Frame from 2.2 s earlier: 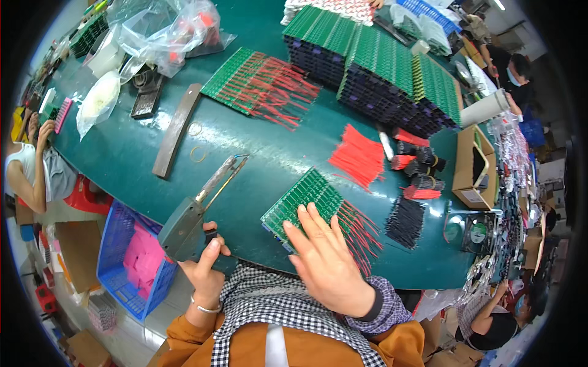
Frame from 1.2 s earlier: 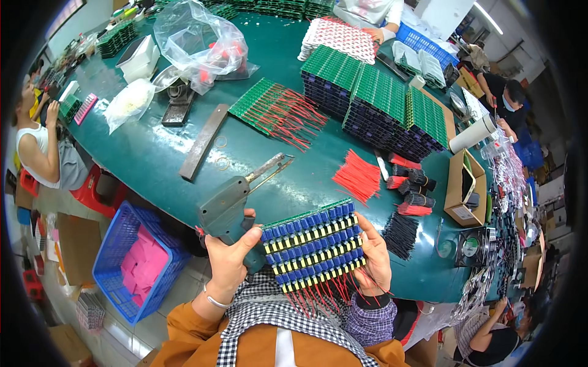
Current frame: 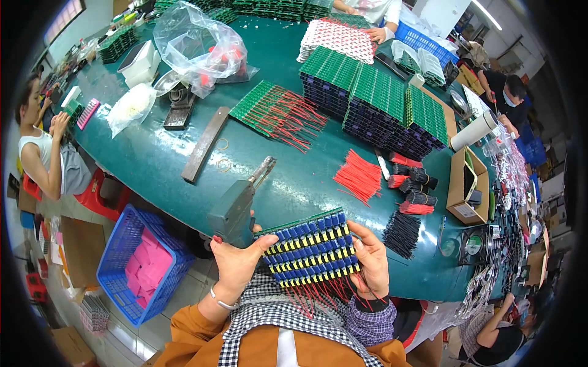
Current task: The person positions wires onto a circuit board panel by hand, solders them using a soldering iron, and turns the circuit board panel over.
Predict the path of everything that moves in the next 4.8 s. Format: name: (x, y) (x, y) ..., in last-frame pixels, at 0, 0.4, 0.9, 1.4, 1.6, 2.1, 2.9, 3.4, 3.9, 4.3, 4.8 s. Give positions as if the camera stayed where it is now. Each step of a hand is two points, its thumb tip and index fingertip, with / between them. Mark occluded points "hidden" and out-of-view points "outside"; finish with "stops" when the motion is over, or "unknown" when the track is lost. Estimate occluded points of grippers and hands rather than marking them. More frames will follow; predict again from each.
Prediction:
dark green soldering gun: (236, 206) (243, 207) (252, 208) (259, 207) (260, 206) (269, 204) (251, 199) (217, 200) (186, 208) (192, 218) (205, 220)
green circuit board panel with red wires: (308, 249) (307, 251) (303, 253) (303, 255) (301, 256) (298, 260) (302, 253) (348, 225) (285, 237) stops
left hand: (273, 236)/(246, 208) (277, 238)/(252, 213) (282, 238)/(250, 212) (284, 236)/(254, 212) (283, 235)/(254, 211) (288, 233)/(260, 207) (273, 224)/(246, 205) (239, 218)/(226, 200) (210, 221)/(197, 208) (212, 230)/(201, 215) (225, 235)/(217, 223)
right hand: (357, 241)/(345, 221) (351, 246)/(339, 226) (346, 247)/(332, 228) (340, 248)/(329, 229) (338, 249)/(325, 230) (331, 251)/(317, 233) (338, 243)/(324, 224) (379, 235)/(375, 209) (286, 263)/(280, 241) (350, 237)/(350, 222) (329, 235)/(328, 218)

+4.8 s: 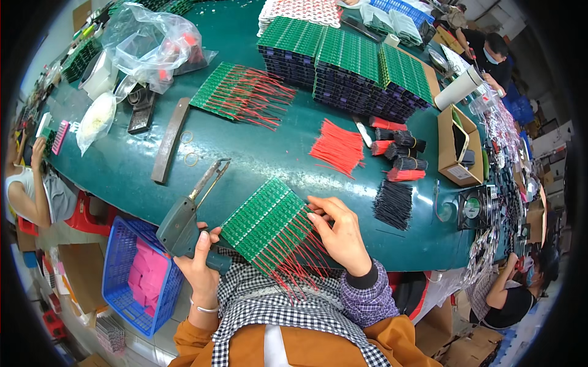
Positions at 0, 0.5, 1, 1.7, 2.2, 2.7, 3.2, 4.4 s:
dark green soldering gun: (182, 221) (183, 223) (184, 223) (182, 223) (178, 222) (184, 231) (210, 252) (196, 249)
green circuit board panel with red wires: (268, 225) (270, 220) (271, 222) (270, 223) (268, 224) (283, 219) stops
left hand: (204, 233)/(194, 221) (203, 234)/(194, 222) (205, 233)/(196, 221) (204, 233)/(197, 222) (199, 232)/(192, 221) (207, 241)/(200, 228) (234, 262)/(222, 239) (220, 259)/(214, 241)
right hand: (314, 215)/(311, 198) (317, 212)/(311, 194) (317, 211)/(311, 199) (316, 213)/(312, 204) (339, 230)/(334, 223) (388, 206)/(389, 201) (338, 140)/(337, 139) (331, 190)/(334, 188)

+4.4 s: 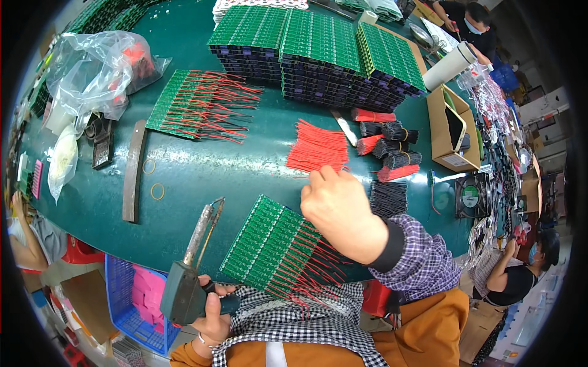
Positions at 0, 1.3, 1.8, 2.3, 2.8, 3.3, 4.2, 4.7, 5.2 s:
dark green soldering gun: (184, 286) (220, 287) (222, 287) (213, 295) (222, 287) (214, 294) (217, 292) (221, 291) (212, 298)
left hand: (210, 294)/(201, 274) (234, 301)/(227, 285) (235, 301)/(229, 285) (229, 305)/(223, 293) (235, 300)/(230, 286) (231, 304)/(225, 292) (232, 303)/(224, 289) (235, 303)/(229, 288) (230, 307)/(222, 294)
right hand: (315, 202)/(319, 199) (300, 231)/(294, 214) (303, 233)/(293, 214) (300, 231)/(295, 215) (302, 232)/(294, 215) (300, 231)/(294, 215) (296, 234)/(294, 220) stops

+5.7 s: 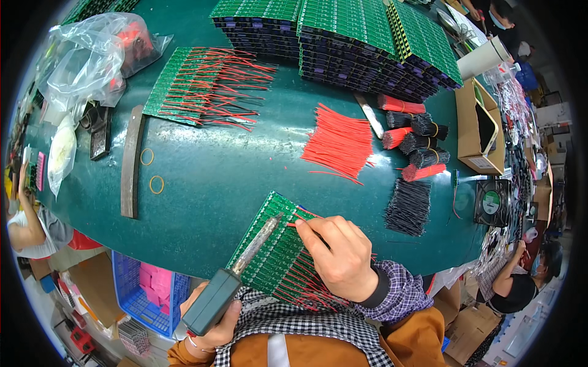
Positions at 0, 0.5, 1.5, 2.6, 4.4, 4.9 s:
dark green soldering gun: (218, 295) (224, 293) (218, 298) (222, 298) (215, 306) (213, 302)
small bunch of red wires: (292, 225) (293, 224) (293, 222) (291, 227) (289, 232) (304, 221)
left hand: (235, 304)/(227, 290) (238, 305)/(231, 290) (235, 306)/(226, 292) (237, 309)/(230, 296) (233, 315)/(225, 304) (234, 309)/(225, 297)
right hand: (310, 239)/(304, 224) (307, 240)/(303, 226) (307, 239)/(303, 224) (305, 244)/(301, 230) (303, 244)/(296, 235) (306, 244)/(300, 236)

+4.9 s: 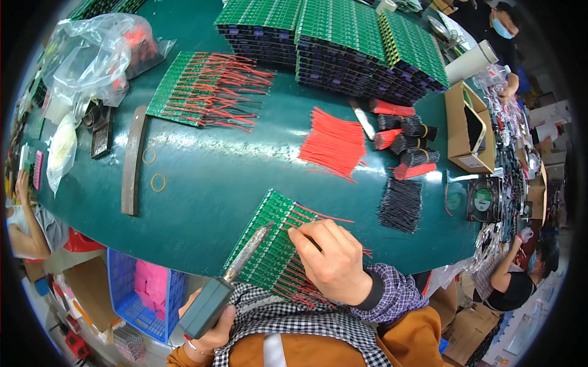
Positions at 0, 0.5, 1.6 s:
dark green soldering gun: (210, 302) (205, 293) (198, 299)
left hand: (231, 309)/(222, 297) (225, 303)/(214, 290) (215, 304)/(206, 289)
right hand: (302, 241)/(296, 232) (332, 161)/(329, 156) (307, 189)/(310, 185)

